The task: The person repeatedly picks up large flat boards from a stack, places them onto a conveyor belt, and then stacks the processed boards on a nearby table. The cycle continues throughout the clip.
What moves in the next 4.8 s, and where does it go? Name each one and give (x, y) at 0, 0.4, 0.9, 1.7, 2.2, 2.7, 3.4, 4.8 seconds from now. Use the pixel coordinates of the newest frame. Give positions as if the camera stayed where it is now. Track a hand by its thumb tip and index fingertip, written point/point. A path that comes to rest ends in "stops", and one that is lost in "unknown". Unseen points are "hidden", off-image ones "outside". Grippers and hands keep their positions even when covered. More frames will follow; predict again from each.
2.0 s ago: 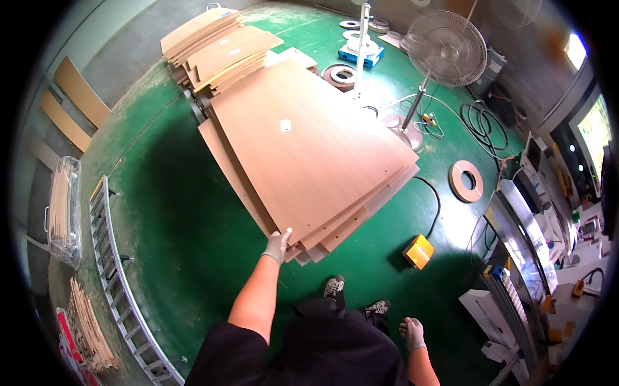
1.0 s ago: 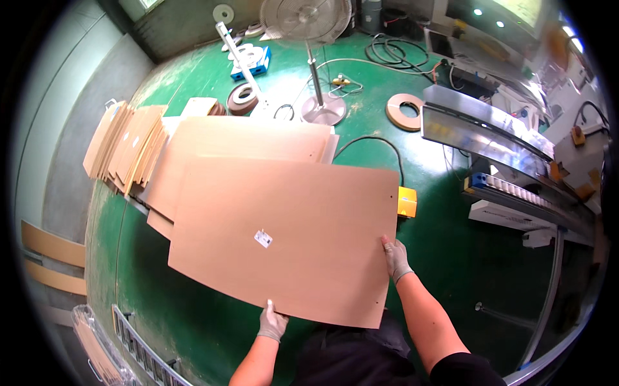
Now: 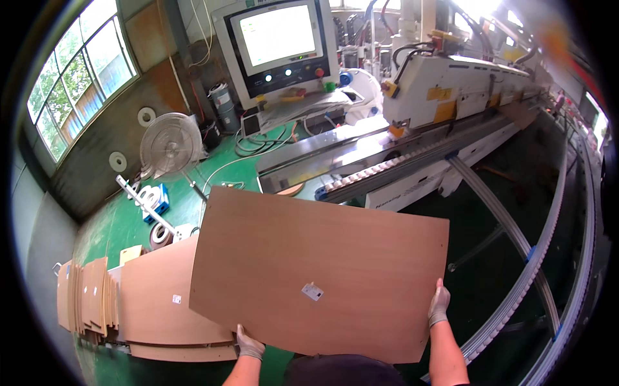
large wood-grain board: (319, 275) (326, 231) (313, 199) (307, 170) (343, 159) (396, 139) (444, 164) (425, 153)
large wood-grain board: (162, 294) (162, 294) (162, 294) (162, 294) (162, 294) (162, 294) (162, 294) (188, 302)
left hand: (240, 324)/(250, 316) (270, 258)/(278, 256) (289, 239)/(293, 245) (294, 220)/(304, 225) (313, 215)/(319, 218) (350, 199)/(359, 202) (342, 200)/(334, 192) (230, 345)/(245, 349)
right hand: (441, 278)/(431, 286) (448, 323)/(440, 320) (391, 368)/(388, 368) (410, 359)/(412, 358) (430, 351)/(426, 357) (465, 322)/(460, 328) (489, 277)/(492, 281) (404, 308)/(410, 308)

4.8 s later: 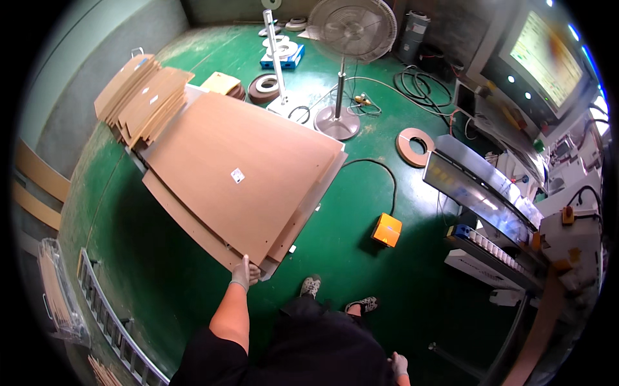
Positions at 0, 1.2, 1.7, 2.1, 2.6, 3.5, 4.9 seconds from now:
large wood-grain board: (242, 169) (247, 186) (263, 214) (294, 250) (360, 302) (438, 310) (518, 260)
left hand: (247, 256)/(257, 268) (298, 295)/(303, 304) (225, 270)/(233, 281) (215, 268)/(231, 269) (238, 242)/(255, 243) (394, 231)/(395, 230) (441, 200)/(442, 211)
right hand: (391, 353)/(393, 357) (353, 306)/(352, 311) (356, 262)/(352, 267) (398, 301)/(390, 301) (408, 368)/(402, 363) outside outside

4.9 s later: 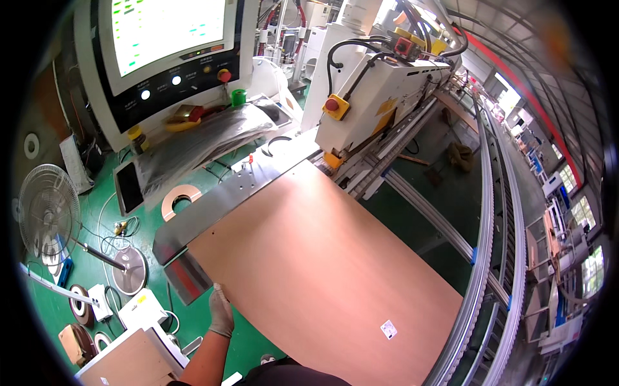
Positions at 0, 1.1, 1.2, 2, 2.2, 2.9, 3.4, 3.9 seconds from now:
large wood-grain board: (324, 280) (384, 230) (386, 228) (460, 123) stops
left hand: (217, 285)/(232, 283) (300, 258)/(285, 255) (300, 258)/(285, 255) (289, 257)/(275, 256) (271, 298)/(255, 284) outside outside outside
right hand: outside (459, 306)/(455, 313) (460, 304)/(457, 311) (312, 334)/(309, 326) (314, 328)/(312, 324) (334, 332)/(335, 333) (298, 359)/(300, 355) (244, 376)/(241, 365)

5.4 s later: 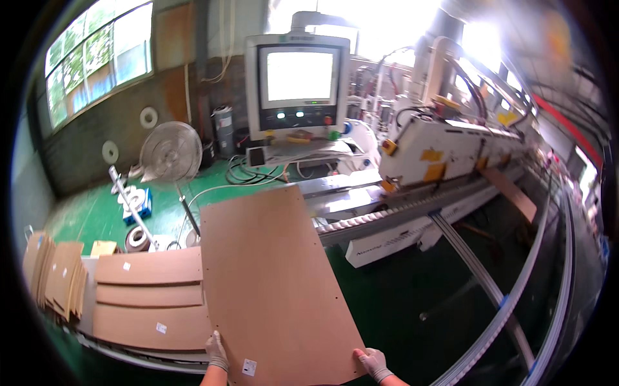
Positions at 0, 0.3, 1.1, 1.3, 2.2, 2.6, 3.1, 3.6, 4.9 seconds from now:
wood-grain board with drilled edges: (271, 289) (316, 303) (379, 290) (372, 277) (350, 256) (361, 216) (393, 214) (418, 220) (446, 194)
left hand: (215, 331)/(222, 335) (233, 326)/(238, 330) (316, 326)/(326, 328) (333, 337)/(337, 342) (282, 242)/(287, 249) (303, 226)/(306, 234) (336, 222)/(333, 233) (372, 216)/(366, 223) (274, 296)/(266, 300)
right hand: (354, 350)/(360, 355) (375, 362)/(376, 366) (371, 369)/(363, 367) (390, 368)/(384, 366) (397, 367)/(392, 366) (409, 359)/(403, 362) (439, 340)/(434, 345) (462, 317)/(458, 322) (382, 299)/(384, 301)

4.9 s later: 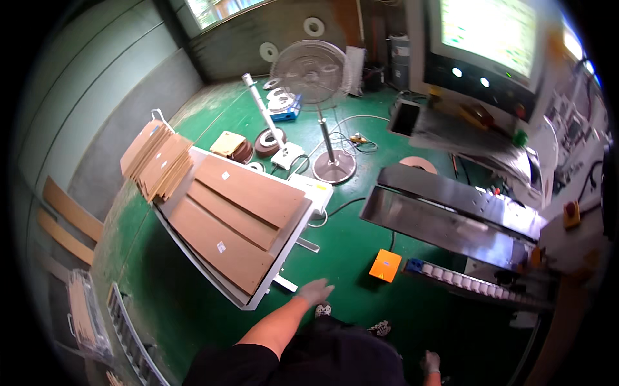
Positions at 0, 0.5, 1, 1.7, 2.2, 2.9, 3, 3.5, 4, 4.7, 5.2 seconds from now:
narrow wood-grain board: (219, 245) (210, 240) (206, 237) (221, 257) (222, 246) (351, 225) (422, 279) outside (439, 287) (429, 310) (432, 332)
left hand: (332, 287)/(325, 283) (251, 289)/(249, 295) (261, 293)/(266, 299) (229, 288)/(238, 293) (219, 260)/(238, 252) (307, 229)/(326, 231) (343, 240)/(352, 244) (443, 313)/(421, 299) (455, 363)/(451, 345) outside/(421, 381) (432, 254)/(427, 260)
right hand: (426, 353)/(425, 355) (393, 335)/(393, 335) (346, 318)/(351, 317) (319, 293)/(321, 292) (370, 323)/(393, 316) (365, 319)/(391, 302) (393, 331)/(423, 307) outside outside outside outside

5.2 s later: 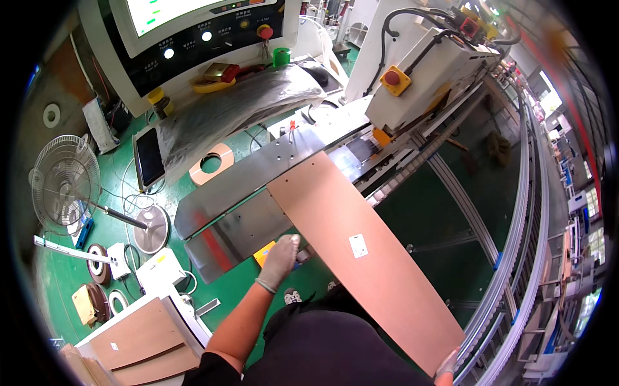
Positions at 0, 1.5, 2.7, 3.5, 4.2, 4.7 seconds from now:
narrow wood-grain board: (363, 256) (430, 197) (460, 159) (460, 159) hidden hidden
narrow wood-grain board: (133, 335) (133, 335) (133, 335) (139, 337) (170, 351) (192, 363)
left hand: (296, 237)/(297, 242) (384, 161)/(391, 163) (240, 302)/(245, 302) (183, 334)/(191, 329) (239, 346)/(245, 338) (241, 370)/(245, 349)
right hand: (463, 348)/(459, 350) (488, 283)/(480, 290) (323, 228)/(325, 228) (397, 293)/(396, 289) (323, 283)/(322, 280) (259, 336)/(255, 331)

